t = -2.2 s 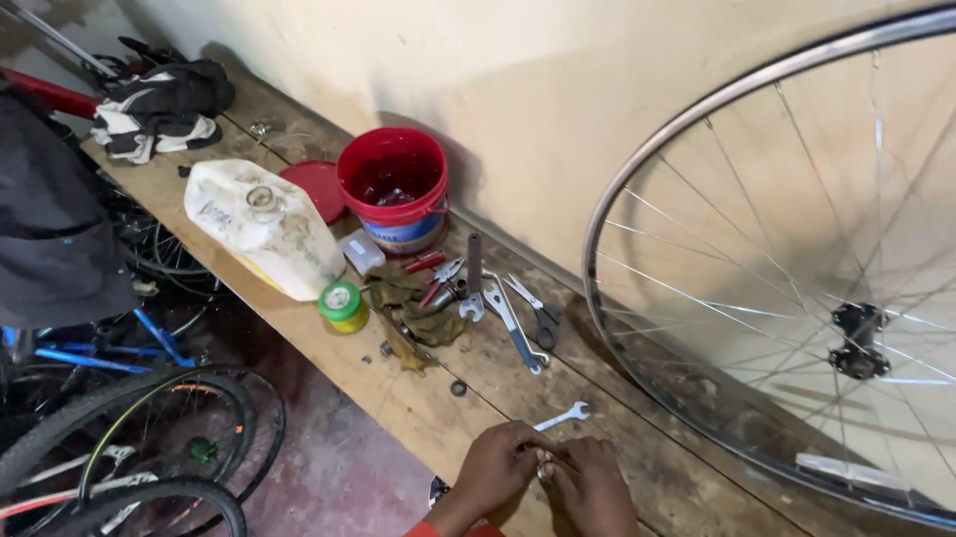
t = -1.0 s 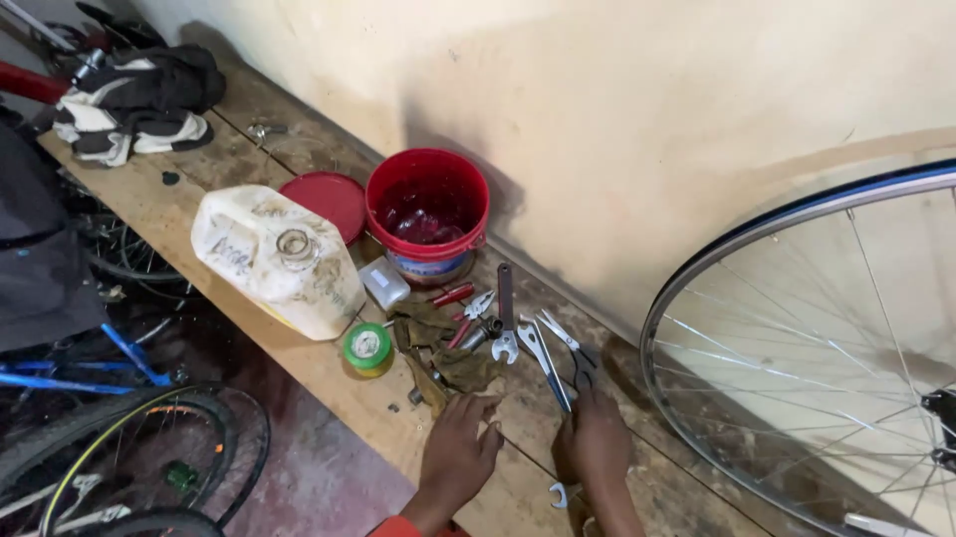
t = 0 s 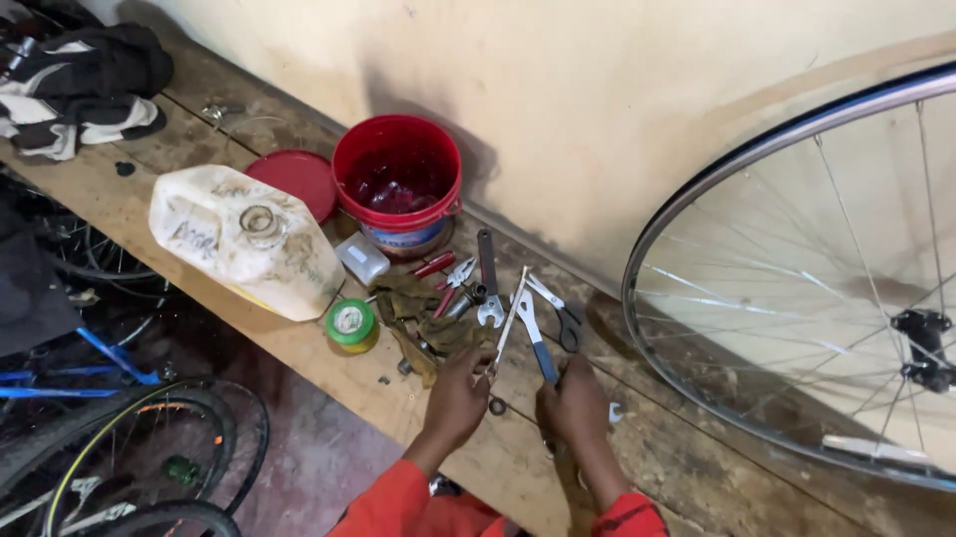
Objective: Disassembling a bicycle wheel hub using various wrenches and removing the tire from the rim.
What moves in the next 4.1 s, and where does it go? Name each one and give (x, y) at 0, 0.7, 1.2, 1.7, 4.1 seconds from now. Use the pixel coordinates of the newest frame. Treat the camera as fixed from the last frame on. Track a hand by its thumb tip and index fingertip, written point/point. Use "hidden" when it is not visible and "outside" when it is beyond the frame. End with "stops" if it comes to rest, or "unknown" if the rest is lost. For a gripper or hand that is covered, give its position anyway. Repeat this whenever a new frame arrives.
blue-handled cone wrench: (536, 337) (572, 349) (656, 400) (775, 461) hidden
left hand: (486, 374)/(494, 349) (567, 363)/(575, 363) (638, 402)/(646, 391) (731, 454)/(735, 441) unknown
right hand: (547, 382)/(560, 375) (568, 418)/(558, 423) (589, 429)/(593, 405) (632, 456)/(634, 418) unknown

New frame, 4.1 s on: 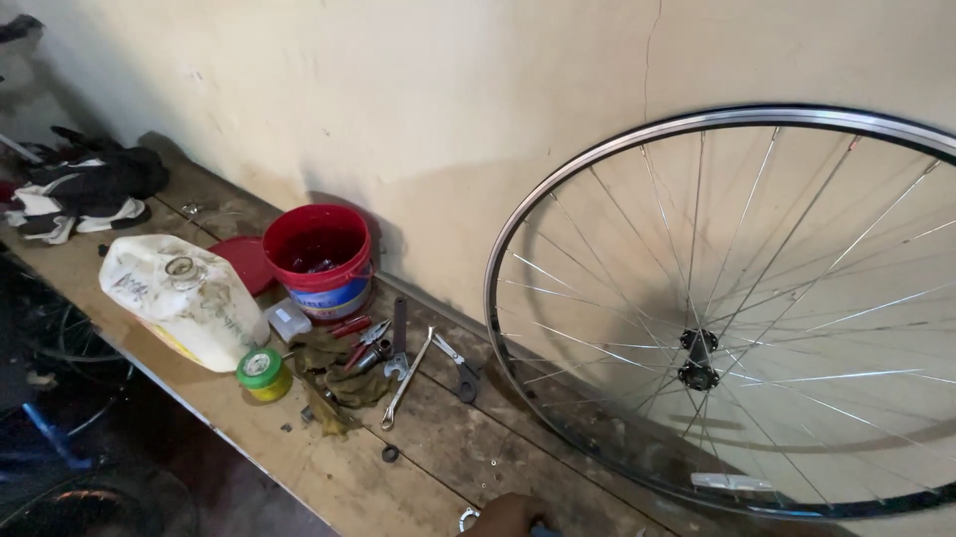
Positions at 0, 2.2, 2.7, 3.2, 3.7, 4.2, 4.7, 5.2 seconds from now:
blue-handled cone wrench: hidden hidden hidden (572, 483) (625, 378) (625, 365) (635, 369) (641, 376)
short silver open-end wrench: hidden hidden hidden (689, 515) (735, 418) (725, 407) (726, 409) (728, 414)

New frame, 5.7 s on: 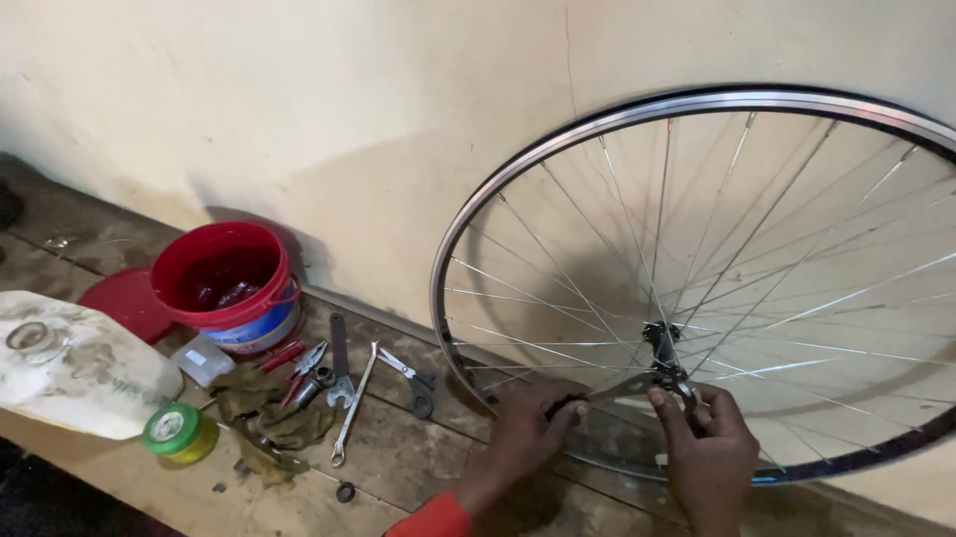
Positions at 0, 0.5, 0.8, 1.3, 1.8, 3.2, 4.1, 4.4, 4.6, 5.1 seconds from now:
blue-handled cone wrench: (603, 395) (613, 404) (631, 403) (654, 413) (687, 411) (639, 310) (626, 308) (621, 305) (627, 307) (645, 311)
short silver open-end wrench: (690, 403) (664, 401) (658, 393) (696, 465) (769, 460) (713, 345) (705, 396) (689, 388) (689, 381) (698, 375)
left hand: (583, 402)/(591, 393) (600, 418)/(603, 427) (626, 424)/(635, 409) (675, 431)/(679, 443) (682, 445)/(671, 459) (654, 329)/(641, 330) (666, 303)/(636, 272) (652, 257)/(669, 252) (663, 250)/(686, 246) (703, 229)/(657, 263)
right hand: (657, 394)/(677, 399) (658, 405)/(676, 391) (649, 385)/(674, 381) (683, 452)/(693, 429) (730, 451)/(755, 442) (682, 348)/(699, 306) (711, 403)/(700, 398) (690, 389)/(684, 392) (691, 383)/(695, 391) (705, 344)/(712, 348)

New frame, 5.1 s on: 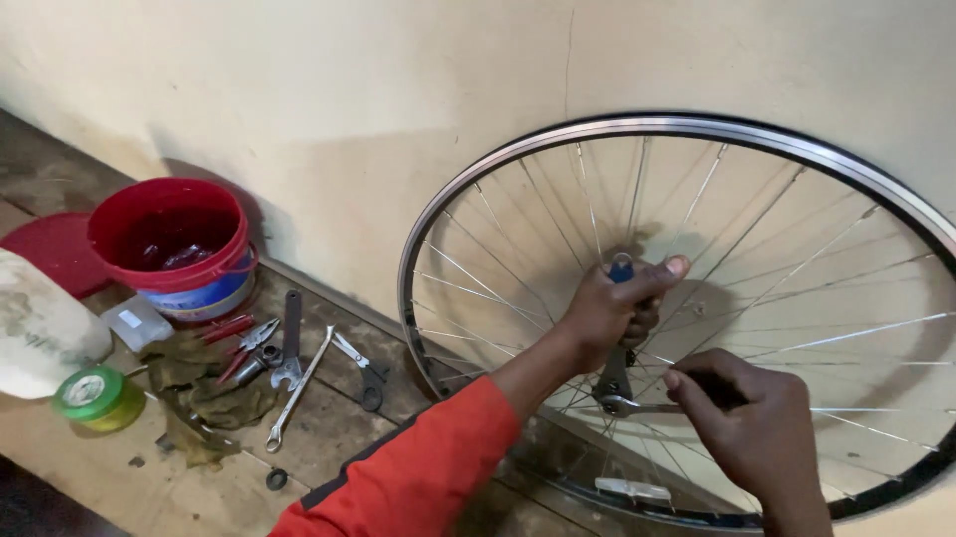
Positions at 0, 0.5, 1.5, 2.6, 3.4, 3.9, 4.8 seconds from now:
blue-handled cone wrench: (617, 340) (618, 338) (605, 389) (608, 400) (623, 408) (579, 394) (566, 399)
short silver open-end wrench: (657, 407) (663, 404) (660, 445) (635, 462) (639, 466) (640, 536) (572, 484)
spoked bicycle wheel: (624, 361) (625, 363) (627, 411) (624, 449) (640, 432) (605, 415) (590, 413)
left hand: (685, 266)/(636, 293) (683, 274)/(635, 300) (682, 330)/(630, 359) (708, 398)/(631, 422) (713, 380)/(675, 414) (645, 333)/(607, 375) (610, 336)/(579, 379)
right hand: (669, 378)/(674, 382) (678, 372)/(682, 372) (729, 399)/(717, 373) (703, 421)/(673, 480) (714, 385)/(727, 416) (688, 454)/(682, 477) (569, 501)/(536, 501)

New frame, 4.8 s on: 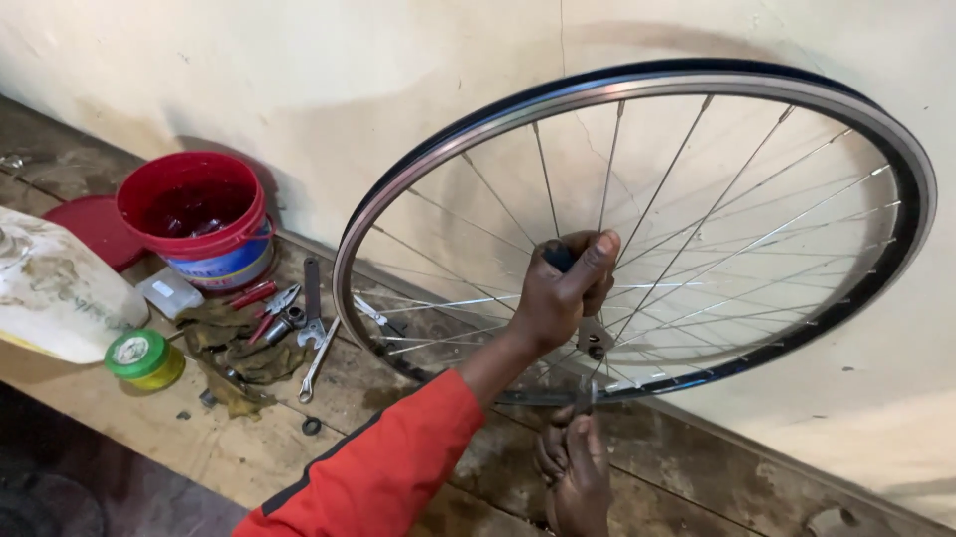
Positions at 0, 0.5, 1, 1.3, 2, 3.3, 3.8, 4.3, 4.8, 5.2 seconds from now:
blue-handled cone wrench: (577, 301) (582, 309) (577, 312) (578, 307) (583, 315) (555, 424) (556, 444) (564, 451) (567, 449) (572, 447)
short silver open-end wrench: (586, 403) (567, 392) (566, 376) (569, 371) (576, 391) (602, 486) (608, 489) (609, 491) (608, 493) (608, 500)
spoked bicycle wheel: (597, 303) (602, 310) (595, 314) (596, 309) (608, 320) (610, 423) (612, 429) (608, 430) (610, 429) (613, 438)
left hand: (613, 238)/(587, 284) (615, 252)/(606, 289) (620, 259)/(595, 305) (617, 252)/(603, 296) (600, 238)/(604, 291) (561, 403)/(549, 382) (547, 469)/(506, 423) (529, 449)/(535, 431) (521, 456)/(559, 411) (513, 404)/(551, 393)
right hand: (584, 417)/(553, 421) (578, 391)/(566, 380) (579, 374)/(556, 345) (580, 375)/(558, 350) (599, 395)/(579, 372) (619, 474)/(588, 479) (619, 479)/(586, 490) (619, 480)/(586, 497) (620, 480)/(587, 497) (622, 490)/(587, 501)

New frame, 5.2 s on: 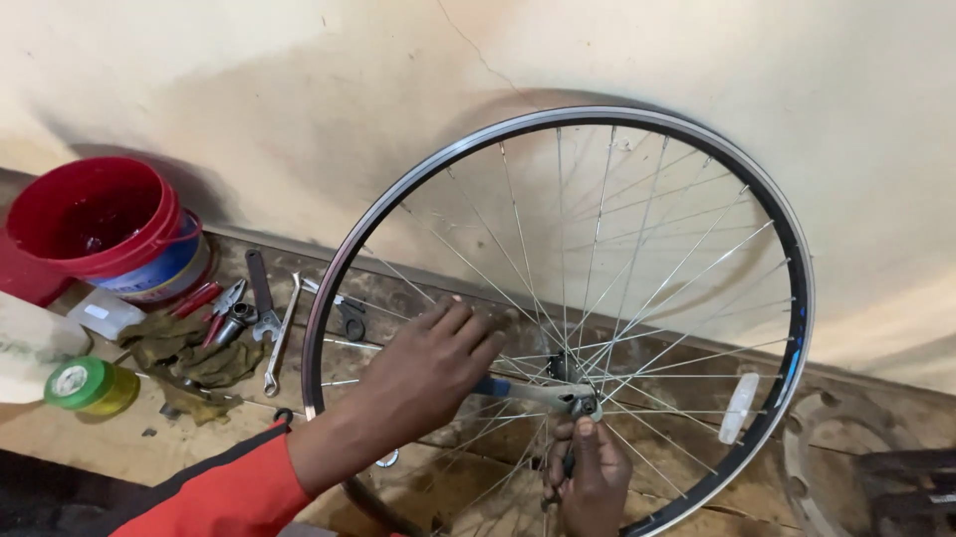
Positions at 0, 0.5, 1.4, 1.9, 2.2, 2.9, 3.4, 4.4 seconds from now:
blue-handled cone wrench: (523, 391) (543, 399) (503, 450) (452, 463) (419, 468) (434, 470) (439, 471) (433, 466)
short silver open-end wrench: (575, 433) (597, 435) (580, 463) (528, 469) (490, 466) (501, 476) (507, 468) (554, 518)
spoked bicycle wheel: (568, 373) (573, 377) (528, 412) (486, 435) (459, 451) stops
left hand: (457, 360)/(494, 342) (524, 402)/(500, 371) (482, 473)/(434, 474) (440, 494)/(417, 474) (410, 496)/(393, 488) (406, 501)/(393, 483) (388, 496)/(398, 481) (413, 509)/(401, 470)
right hand: (586, 421)/(556, 437) (603, 427)/(571, 446) (580, 499)/(582, 468) (531, 507)/(534, 478) (495, 510)/(498, 474) (519, 509)/(526, 459) (529, 499)/(522, 466) (553, 502)/(548, 473)

